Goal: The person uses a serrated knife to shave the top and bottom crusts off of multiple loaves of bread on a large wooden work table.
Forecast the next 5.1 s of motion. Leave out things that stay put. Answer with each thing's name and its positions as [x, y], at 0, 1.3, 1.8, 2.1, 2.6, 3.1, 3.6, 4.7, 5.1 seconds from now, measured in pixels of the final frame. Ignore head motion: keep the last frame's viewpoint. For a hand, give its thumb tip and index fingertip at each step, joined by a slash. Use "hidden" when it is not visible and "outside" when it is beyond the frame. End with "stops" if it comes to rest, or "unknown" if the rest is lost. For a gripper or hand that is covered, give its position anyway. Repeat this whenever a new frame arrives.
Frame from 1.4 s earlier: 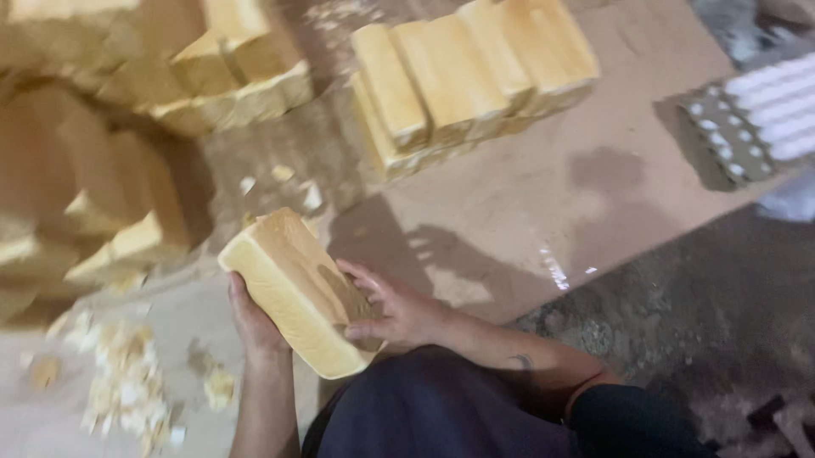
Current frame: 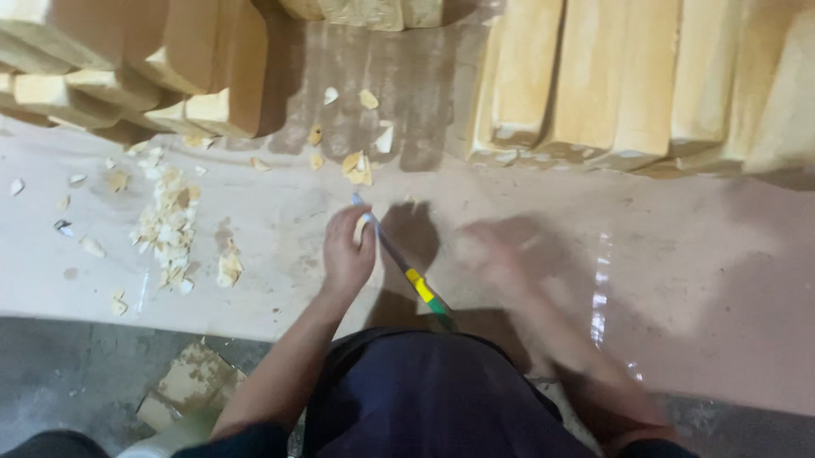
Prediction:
serrated knife with yellow-green handle: [402, 263] [515, 263] [527, 265] [534, 264] [449, 243] [422, 241] [441, 241] [453, 210] [367, 205]
golden bread loaf: hidden hidden hidden hidden hidden [120, 18] outside [324, 210] [346, 234]
pile of bread crust shavings: [168, 223] [168, 223] [168, 223] [168, 223] [147, 248] [151, 242] [140, 237] stops
left hand: [378, 225]/[375, 209] [425, 128]/[402, 95] [408, 215]/[392, 190] [290, 209]/[254, 199] [271, 295]/[253, 265] [254, 207]/[224, 175] [158, 3]/outside [318, 250]/[303, 179] [323, 273]/[308, 207]
right hand: [468, 257]/[478, 217] [538, 304]/[539, 282] [539, 314]/[541, 293] [545, 310]/[548, 288] [470, 290]/[466, 270] [444, 290]/[444, 268] [446, 289]/[453, 268] [443, 258]/[454, 237] [404, 266]/[397, 241]

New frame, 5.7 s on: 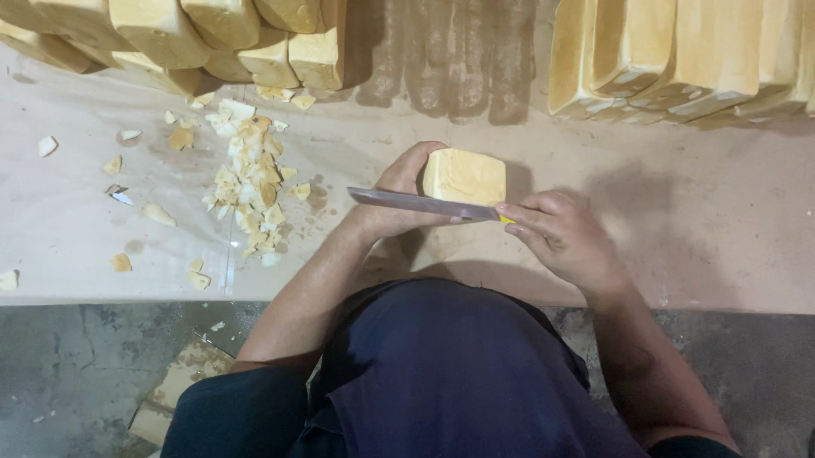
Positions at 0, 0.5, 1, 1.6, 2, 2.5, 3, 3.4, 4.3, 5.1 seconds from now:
serrated knife with yellow-green handle: [458, 210] [454, 200] [453, 201] [458, 184] [473, 167] [443, 214] [461, 180] [457, 178] [457, 210] [492, 161]
golden bread loaf: [463, 181] [463, 188] [459, 193] [462, 196] [426, 203] [405, 194] [409, 207] [417, 213] [410, 194] [407, 194]
left hand: [457, 221]/[448, 153] [454, 225]/[444, 160] [450, 233]/[438, 162] [453, 235]/[442, 167] [422, 243]/[401, 177] [402, 233]/[376, 163] [400, 246]/[379, 177] [398, 206]/[398, 182] [416, 234]/[382, 164] [409, 228]/[375, 169]
right hand: [506, 231]/[496, 210] [507, 221]/[499, 199] [507, 220]/[495, 201] [518, 206]/[508, 187] [522, 195]/[516, 176] [493, 226]/[481, 210] [512, 194]/[505, 179] [498, 211]/[491, 195] [500, 220]/[491, 201] [534, 193]/[530, 177]

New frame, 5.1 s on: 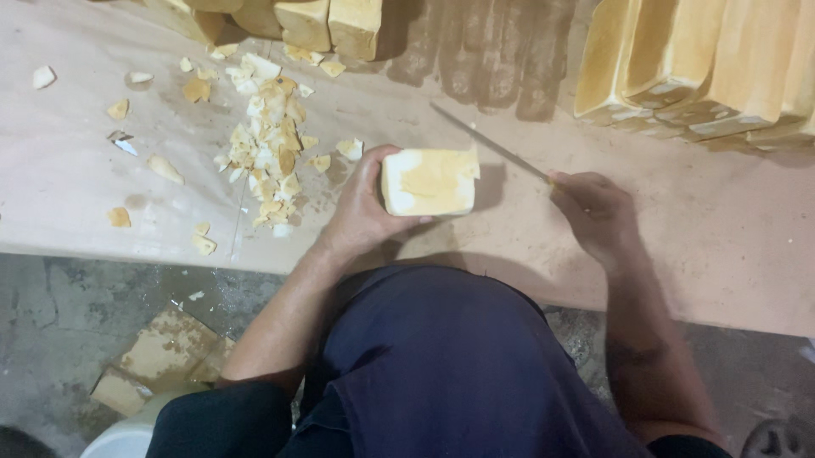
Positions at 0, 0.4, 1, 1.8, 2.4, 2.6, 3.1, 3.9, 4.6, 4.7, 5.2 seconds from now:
serrated knife with yellow-green handle: [516, 159] [519, 171] [507, 141] [435, 210] [464, 193] [438, 198] [455, 189] [481, 154] [412, 156] [400, 150] [409, 138]
golden bread loaf: [429, 182] [463, 199] [460, 195] [424, 184] [394, 183] [397, 181] [390, 181] [314, 201] [374, 198] [383, 194] [404, 190]
left hand: [432, 217]/[403, 151] [422, 223]/[396, 156] [437, 235]/[421, 143] [437, 226]/[417, 151] [416, 228]/[387, 153] [413, 224]/[383, 151] [406, 226]/[376, 152] [318, 193]/[318, 135] [361, 144]/[360, 120] [372, 144]/[371, 124] [406, 150]/[397, 125]
right hand: [554, 196]/[552, 179] [516, 195]/[495, 192] [516, 193]/[502, 183] [492, 225]/[491, 208] [512, 206]/[509, 190] [490, 217]/[488, 199] [502, 203]/[499, 186] [519, 183]/[517, 169] [464, 177]/[464, 152] [452, 171]/[449, 146] [454, 154]/[448, 132]

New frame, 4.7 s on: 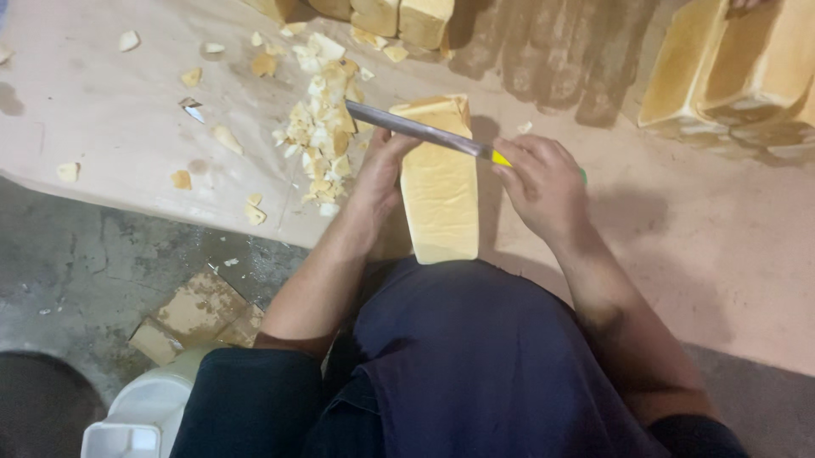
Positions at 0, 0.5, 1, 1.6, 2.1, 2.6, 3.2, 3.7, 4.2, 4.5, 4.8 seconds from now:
serrated knife with yellow-green handle: [452, 141] [459, 131] [484, 132] [536, 125] [523, 139] [523, 139] [523, 139] [542, 153] [606, 172] [604, 182] [628, 173]
golden bread loaf: [438, 181] [454, 182] [458, 180] [452, 171] [495, 182] [686, 164] outside outside stops
pile of bread crust shavings: [322, 121] [322, 121] [322, 121] [322, 121] [322, 121] [322, 121] [322, 121] [322, 121] [298, 94] [299, 110] [299, 110]
left hand: [421, 133]/[422, 113] [451, 144]/[444, 118] [449, 145]/[439, 120] [442, 145]/[428, 116] [468, 168]/[452, 117] [608, 120]/[582, 77] [455, 229]/[458, 206] [507, 258]/[525, 228] [364, 69]/[344, 42] outside [551, 218]/[563, 177]
right hand: [499, 169]/[501, 144] [500, 153]/[497, 131] [518, 152]/[518, 131] [556, 167]/[561, 150] [510, 152]/[506, 134] [612, 221]/[633, 172] [728, 128]/[790, 101] [527, 191]/[534, 167] [577, 217]/[582, 209] [575, 224]/[580, 221] [588, 213]/[589, 214]

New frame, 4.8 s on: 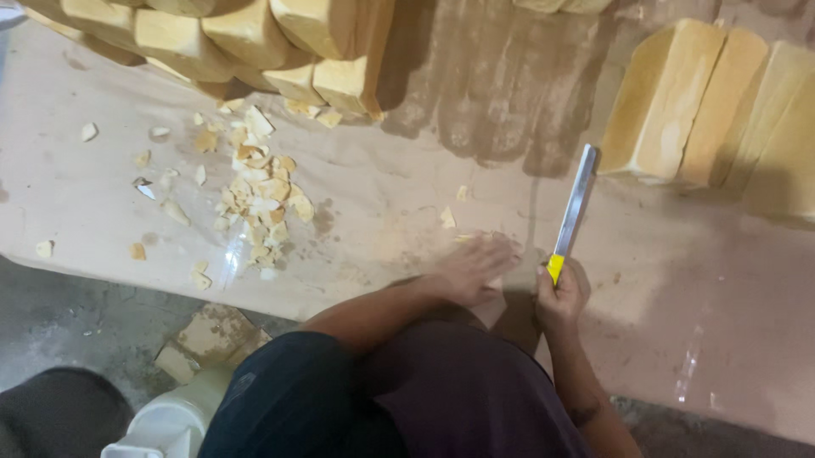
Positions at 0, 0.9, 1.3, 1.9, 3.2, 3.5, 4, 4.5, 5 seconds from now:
serrated knife with yellow-green handle: [565, 235] [562, 225] [562, 226] [505, 225] [368, 302] [409, 273] [339, 302] [369, 281] [465, 227]
golden bread loaf: [316, 24] [316, 24] outside [345, 331] [316, 320] [307, 321] [278, 314] [271, 312] [234, 341]
left hand: [499, 278]/[509, 232] [352, 54]/[288, 17] [366, 5]/outside [388, 279]/[413, 232] [383, 302]/[370, 234] [375, 302]/[360, 233] [347, 302]/[326, 229] [342, 300]/[322, 226] [323, 302]/[292, 218]
right hand: [543, 267]/[545, 267] [542, 258]/[543, 254] [547, 253]/[551, 243] [500, 262]/[506, 245] [455, 300]/[447, 279] [485, 283]/[480, 263] [432, 296]/[423, 274] [456, 280]/[448, 257] [492, 252]/[490, 241]

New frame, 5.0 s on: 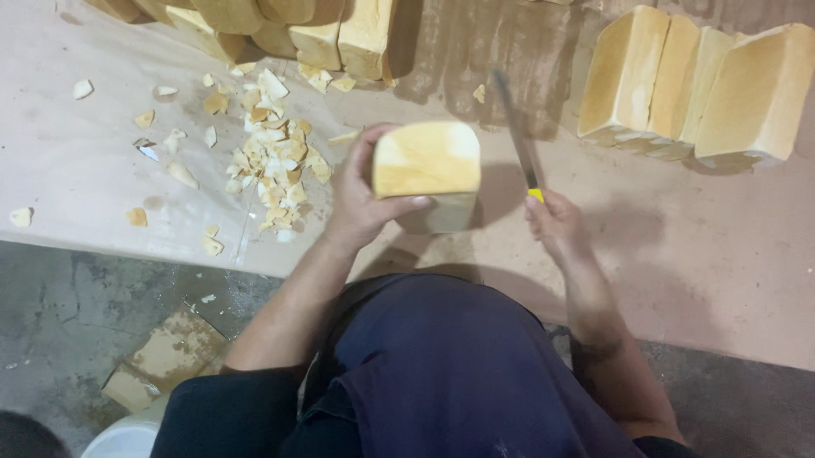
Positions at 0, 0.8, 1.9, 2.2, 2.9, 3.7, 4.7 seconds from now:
serrated knife with yellow-green handle: [525, 159] [502, 144] [510, 171] [466, 198] [442, 198] [451, 186] [520, 179]
golden bread loaf: [428, 170] [451, 159] [438, 184] [411, 174] [415, 177] [412, 187] [440, 203]
left hand: [424, 205]/[394, 131] [433, 199]/[411, 135] [433, 224]/[416, 149] [413, 216]/[382, 146] [416, 216]/[386, 148] [409, 229]/[388, 156] [397, 223]/[389, 157]
right hand: [530, 197]/[525, 191] [497, 189]/[481, 191] [532, 203]/[528, 188] [512, 219]/[509, 203] [496, 219]/[490, 197] [496, 203]/[490, 180] [509, 205]/[503, 206]

